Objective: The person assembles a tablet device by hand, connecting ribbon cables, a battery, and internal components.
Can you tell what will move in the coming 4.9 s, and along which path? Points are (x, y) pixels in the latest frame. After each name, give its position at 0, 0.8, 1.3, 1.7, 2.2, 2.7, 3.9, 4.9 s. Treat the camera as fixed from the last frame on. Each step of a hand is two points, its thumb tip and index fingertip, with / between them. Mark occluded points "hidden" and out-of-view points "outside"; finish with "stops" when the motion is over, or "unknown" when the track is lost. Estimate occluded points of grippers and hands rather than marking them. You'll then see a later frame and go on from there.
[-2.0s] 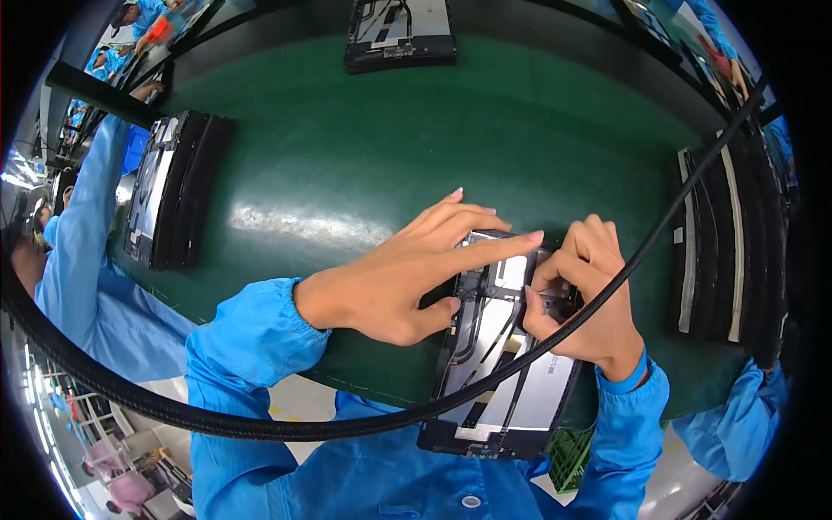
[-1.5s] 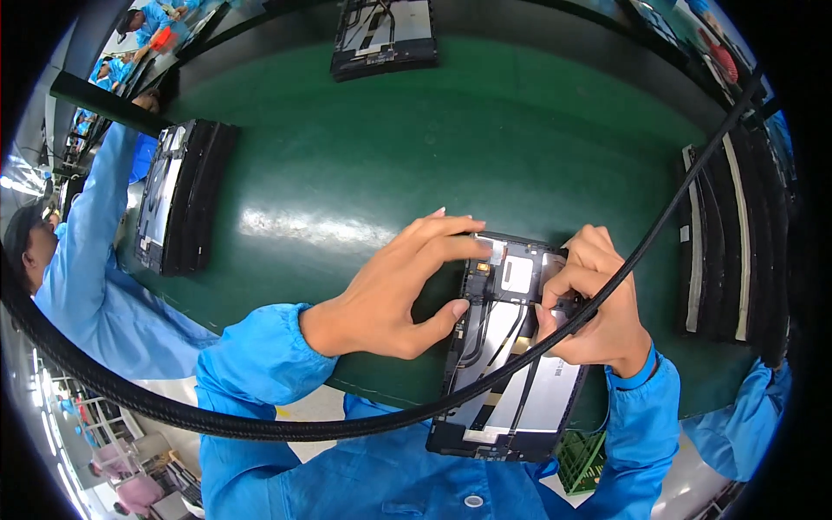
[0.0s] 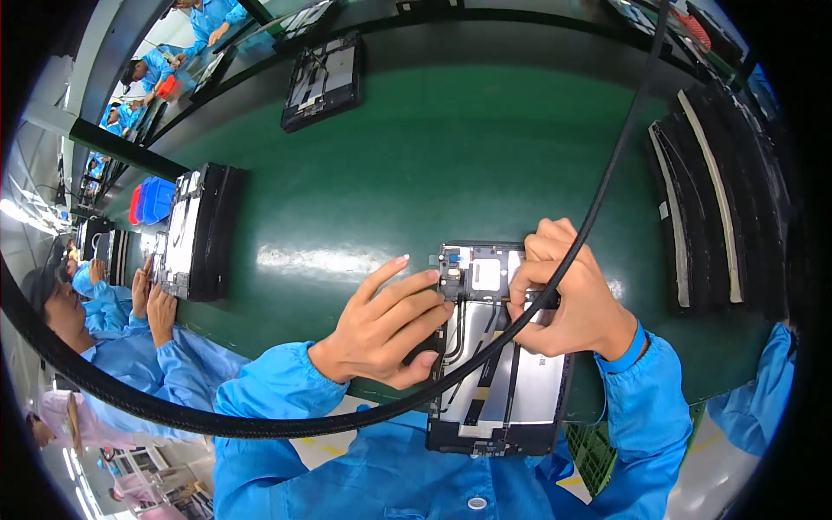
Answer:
left hand: (432, 344)/(441, 305) (447, 353)/(469, 324) (469, 397)/(488, 356) (464, 362)/(488, 338) (470, 385)/(526, 376) (491, 396)/(531, 353) (536, 383)/(533, 353) (515, 366)/(515, 349)
right hand: (526, 314)/(533, 306) (526, 298)/(532, 293) (541, 291)/(547, 291) (549, 301)/(557, 299) (562, 320)/(565, 315) (579, 324)/(586, 319) (564, 301)/(570, 293) (547, 302)/(547, 290)

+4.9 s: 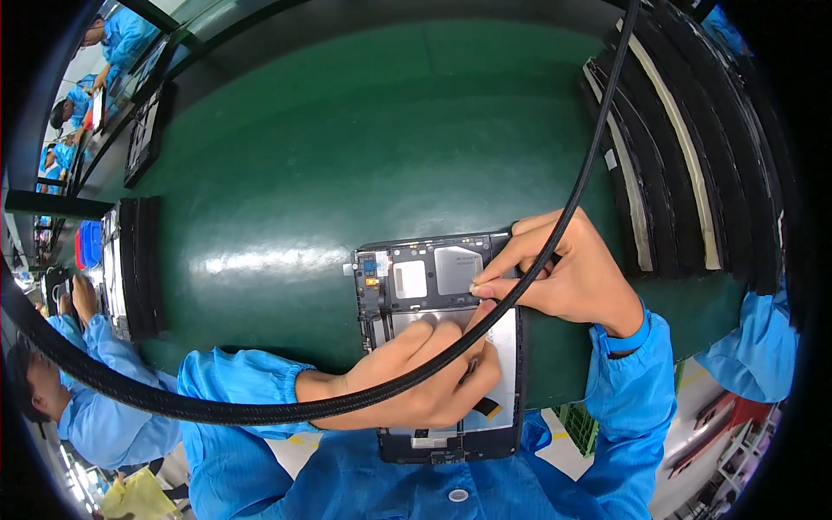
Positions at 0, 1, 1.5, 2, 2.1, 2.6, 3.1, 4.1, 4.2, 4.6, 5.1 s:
left hand: (461, 363)/(457, 346) (465, 368)/(466, 345) (460, 389)/(475, 353) (369, 348)/(377, 319) (378, 349)/(376, 317) (367, 348)/(373, 317) (369, 425)/(367, 414) (372, 396)/(371, 373) (370, 393)/(370, 373) (367, 395)/(365, 374) (367, 380)/(367, 358)
right hand: (487, 289)/(485, 276) (527, 309)/(483, 261) (512, 307)/(498, 250) (517, 290)/(517, 245) (516, 291)/(516, 246) (508, 293)/(507, 243) (426, 391)/(417, 385) (415, 323)/(406, 320) (416, 321)/(407, 318) (401, 293)/(392, 288) (401, 295)/(393, 291)

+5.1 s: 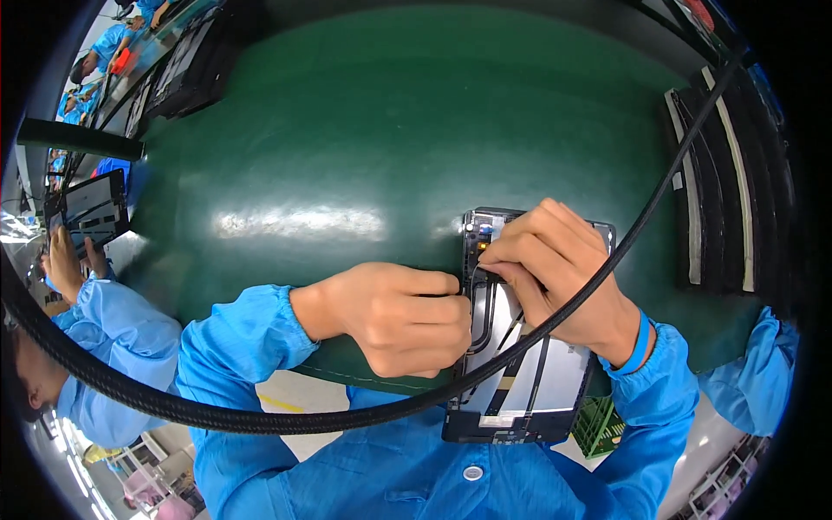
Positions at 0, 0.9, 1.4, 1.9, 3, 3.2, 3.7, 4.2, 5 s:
opened tablet with ribbon cables: (528, 328) (513, 337) (507, 334) (512, 338) (543, 334) (564, 236) outside outside outside
left hand: (443, 352)/(452, 327) (440, 292)/(465, 275) (441, 295)/(473, 282) (445, 290)/(472, 274) (473, 429)/(523, 426) (488, 333)/(545, 316) (409, 64)/(417, 28) (383, 120)/(411, 82) (433, 216)/(461, 120)
right hand: (499, 265)/(500, 258) (504, 267)/(518, 260) (516, 270)/(524, 254) (512, 268)/(517, 256) (743, 267)/(765, 245) unknown

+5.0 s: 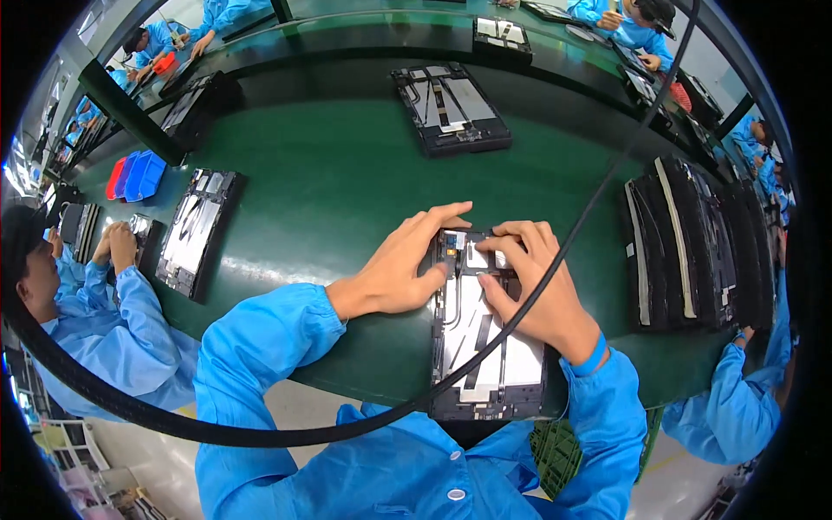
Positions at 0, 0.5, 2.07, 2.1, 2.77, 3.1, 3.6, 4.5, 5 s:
left hand: (435, 273)/(465, 204) (434, 307)/(480, 228) (428, 306)/(464, 268) (424, 309)/(457, 281) (432, 320)/(451, 300) (437, 343)/(449, 302) (436, 336)/(461, 311) (498, 365)/(529, 331) (510, 371)/(530, 328)
right hand: (485, 282)/(492, 255) (498, 274)/(506, 267) (502, 302)/(515, 292) (502, 302)/(514, 292) (510, 320)/(517, 306) (513, 326)/(513, 311) (537, 307)/(547, 305) (544, 312)/(553, 308) (535, 317)/(550, 309)

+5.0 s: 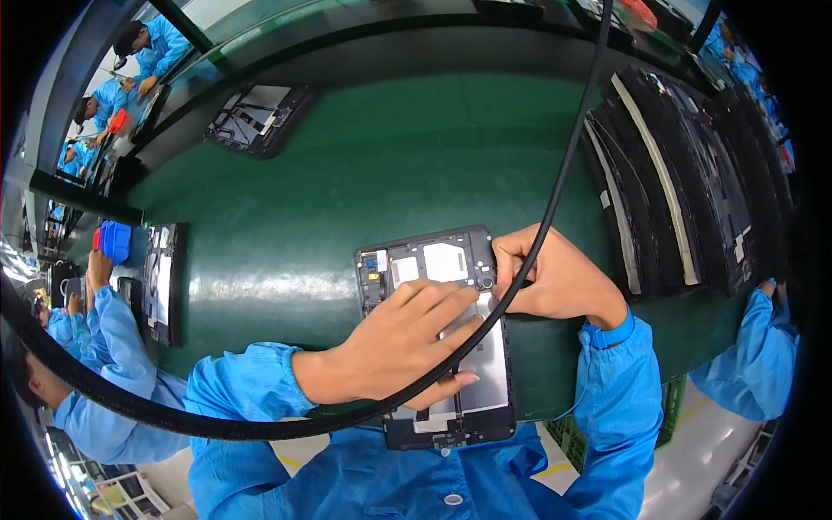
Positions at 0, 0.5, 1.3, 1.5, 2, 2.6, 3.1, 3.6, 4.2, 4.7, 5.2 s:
opened tablet with ribbon cables: (438, 338) (437, 339) (441, 341) (442, 339) (452, 339) (408, 339) (416, 339) stops
left hand: (467, 375)/(483, 323) (466, 357)/(463, 316) (467, 361)/(466, 325) (467, 361)/(468, 323) (444, 317)/(453, 273) (349, 394)/(359, 379) (365, 420)/(369, 397) (370, 423)/(370, 396) (365, 387)/(364, 364) (369, 387)/(355, 368) (358, 371)/(361, 341)
right hand: (497, 304)/(512, 292) (469, 274)/(474, 266) (495, 293)/(467, 222) (497, 294)/(467, 226) (493, 283)/(476, 206) (410, 373)/(395, 364) (426, 379)/(412, 372) (409, 358)/(387, 345) (413, 335)/(390, 323) (386, 327)/(384, 317) (375, 319)/(373, 311)

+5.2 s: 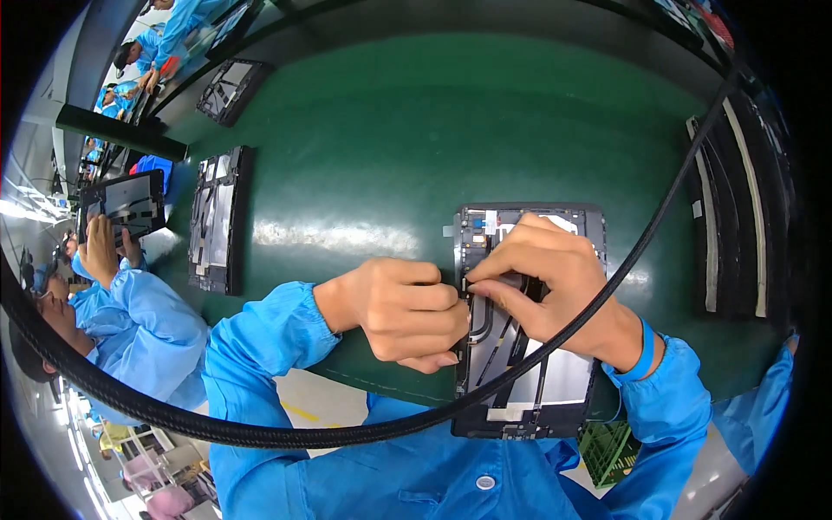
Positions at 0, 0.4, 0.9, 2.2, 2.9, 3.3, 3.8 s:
left hand: (454, 347)/(459, 313) (458, 348)/(456, 315) (446, 361)/(453, 316) (463, 342)/(467, 296) (469, 313)/(471, 284) (478, 303)/(487, 277) (491, 438)/(535, 432)
right hand: (484, 291)/(486, 281) (487, 281)/(482, 268) (484, 271)/(484, 259) (497, 267)/(502, 240) (502, 270)/(498, 234) (505, 270)/(500, 227) (700, 316)/(726, 293)

